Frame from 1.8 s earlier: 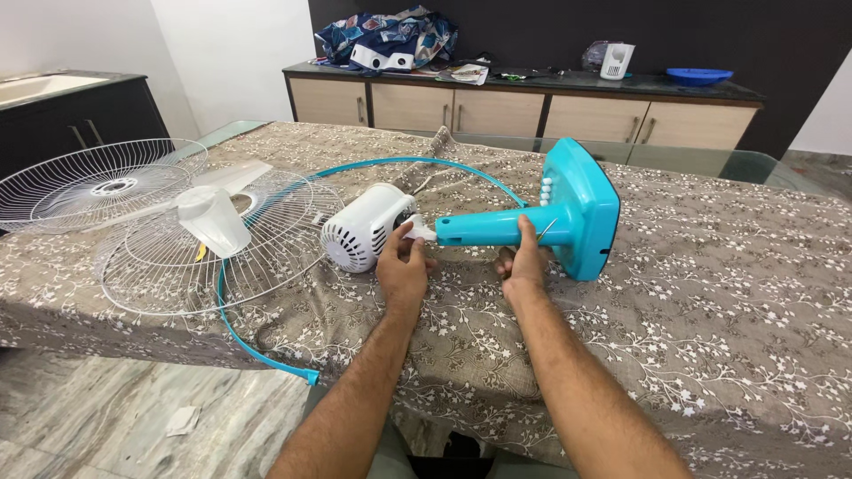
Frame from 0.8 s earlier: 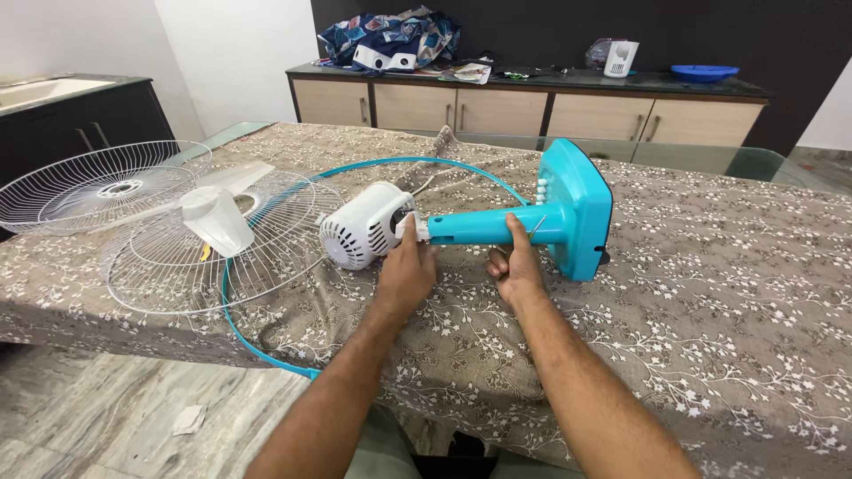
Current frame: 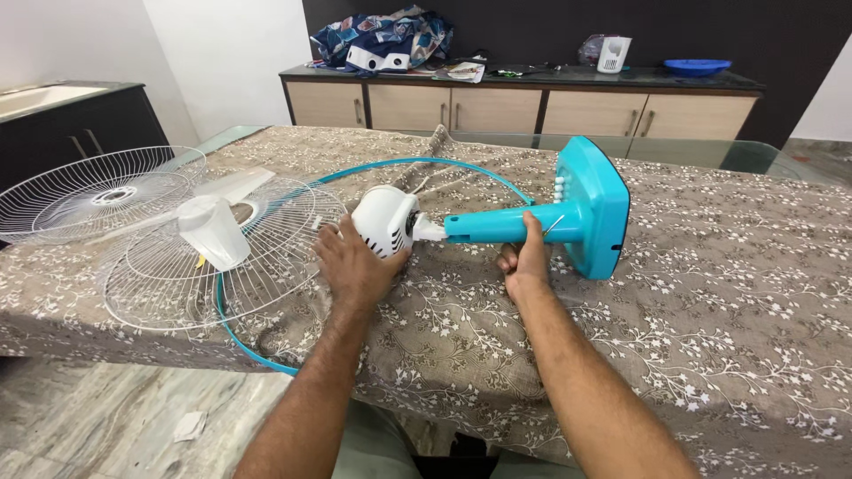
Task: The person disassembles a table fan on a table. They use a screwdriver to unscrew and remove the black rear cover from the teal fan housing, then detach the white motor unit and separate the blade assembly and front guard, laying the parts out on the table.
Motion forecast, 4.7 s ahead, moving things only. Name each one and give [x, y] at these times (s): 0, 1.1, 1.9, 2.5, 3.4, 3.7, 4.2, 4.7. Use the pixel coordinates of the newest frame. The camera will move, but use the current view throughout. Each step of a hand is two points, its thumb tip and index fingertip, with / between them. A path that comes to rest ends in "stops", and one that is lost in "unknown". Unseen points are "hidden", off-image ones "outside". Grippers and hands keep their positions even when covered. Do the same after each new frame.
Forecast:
teal fan base with stand: [566, 216] [577, 216] stops
white fan motor unit: [383, 221] [391, 220] [393, 235] stops
white wire fan guard: [226, 249] [226, 249] [231, 272] [236, 264] [235, 268] [228, 264] stops
white three-blade propeller: [202, 218] [202, 218] [207, 239] [218, 221] [215, 228] [211, 221] [208, 221] [204, 223]
left hand: [406, 254]/[344, 219] [415, 254]/[361, 220] [359, 298]/[315, 250] [343, 296]/[325, 240] [145, 322]/[160, 317] [134, 309]/[143, 311] [132, 307]/[145, 306] [124, 314]/[135, 310]

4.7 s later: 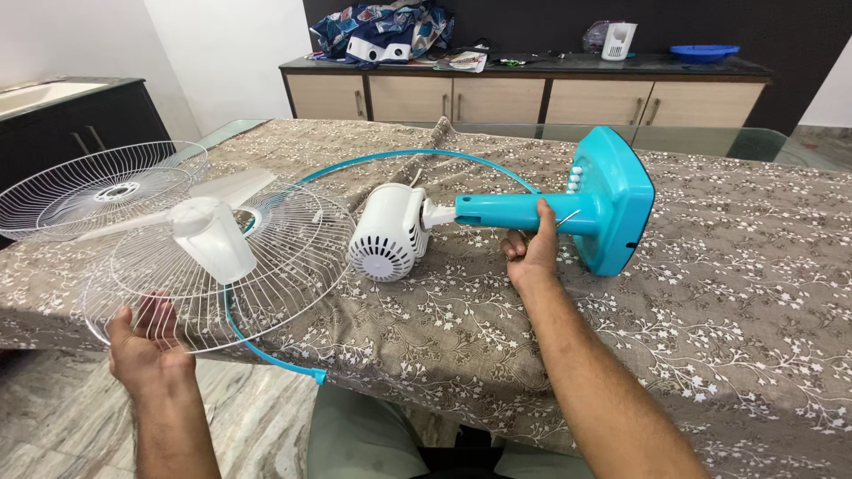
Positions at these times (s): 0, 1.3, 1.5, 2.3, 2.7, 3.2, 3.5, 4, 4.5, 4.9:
teal fan base with stand: [583, 208] [572, 205] [566, 209] [558, 215] stops
white wire fan guard: [221, 263] [231, 265] [229, 267] [222, 273] [216, 276] [214, 278] stops
white three-blade propeller: [200, 221] [203, 227] [200, 227] [194, 234] [190, 240] stops
small screwdriver: [563, 221] [498, 228] [449, 250] [415, 242] [416, 220] [424, 220] hidden hidden hidden hidden
left hand: [122, 314]/[132, 310] [137, 323]/[149, 316] [136, 324]/[147, 317] [141, 335]/[141, 337] [143, 342]/[132, 359] [116, 361]/[134, 380] [100, 357]/[125, 365] [127, 356]/[136, 352] [129, 358]/[137, 355] [121, 357]/[126, 356]
right hand: [543, 201]/[529, 215] [480, 220]/[483, 241] [428, 254]/[450, 248] [382, 239]/[436, 245] [382, 213]/[450, 233] [399, 213]/[424, 238] [402, 211]/[408, 246] [405, 214]/[400, 246] [406, 222]/[403, 248] [408, 224]/[405, 253]

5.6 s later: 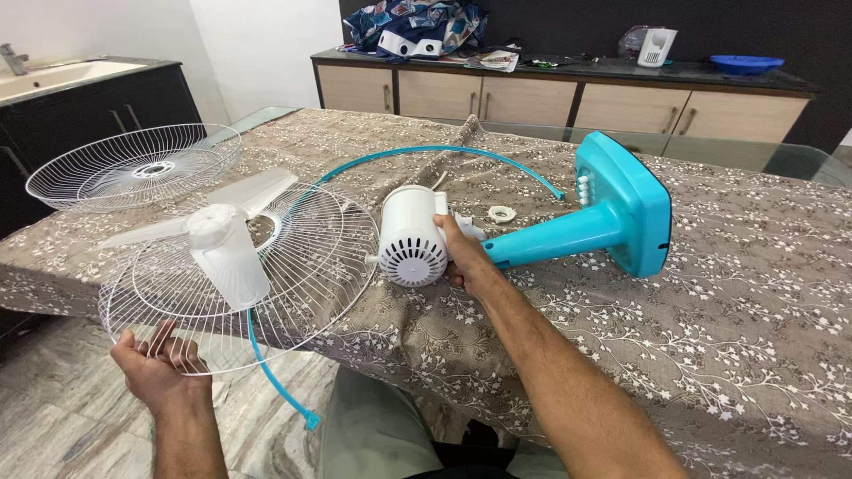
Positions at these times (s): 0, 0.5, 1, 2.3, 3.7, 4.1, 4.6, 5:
teal fan base with stand: [600, 220] [601, 221] [606, 217] [614, 225] [621, 226] stops
white fan motor unit: [414, 236] [416, 238] [419, 240] [420, 245] [431, 237] stops
white wire fan guard: [244, 274] [245, 279] [248, 285] [244, 277] [258, 266] [254, 264] [263, 264] [263, 265]
white three-blade propeller: [217, 230] [220, 234] [223, 238] [218, 236] [224, 232] [221, 228] [233, 225] [234, 227]
small screwdriver: hidden hidden hidden [467, 252] [474, 249] [474, 278] hidden hidden
left hand: [125, 338]/[144, 333] [126, 340]/[155, 336] [125, 350]/[163, 340] [143, 348]/[152, 352] [159, 338]/[175, 340] [143, 328]/[158, 332] [118, 318]/[85, 344] [377, 285]/[365, 240]
right hand: [439, 217]/[435, 254] [441, 218]/[438, 255] [446, 220]/[441, 256] [440, 248]/[443, 278] [448, 242]/[453, 266] [450, 243]/[449, 272] [454, 231]/[456, 263] [456, 230]/[459, 264]

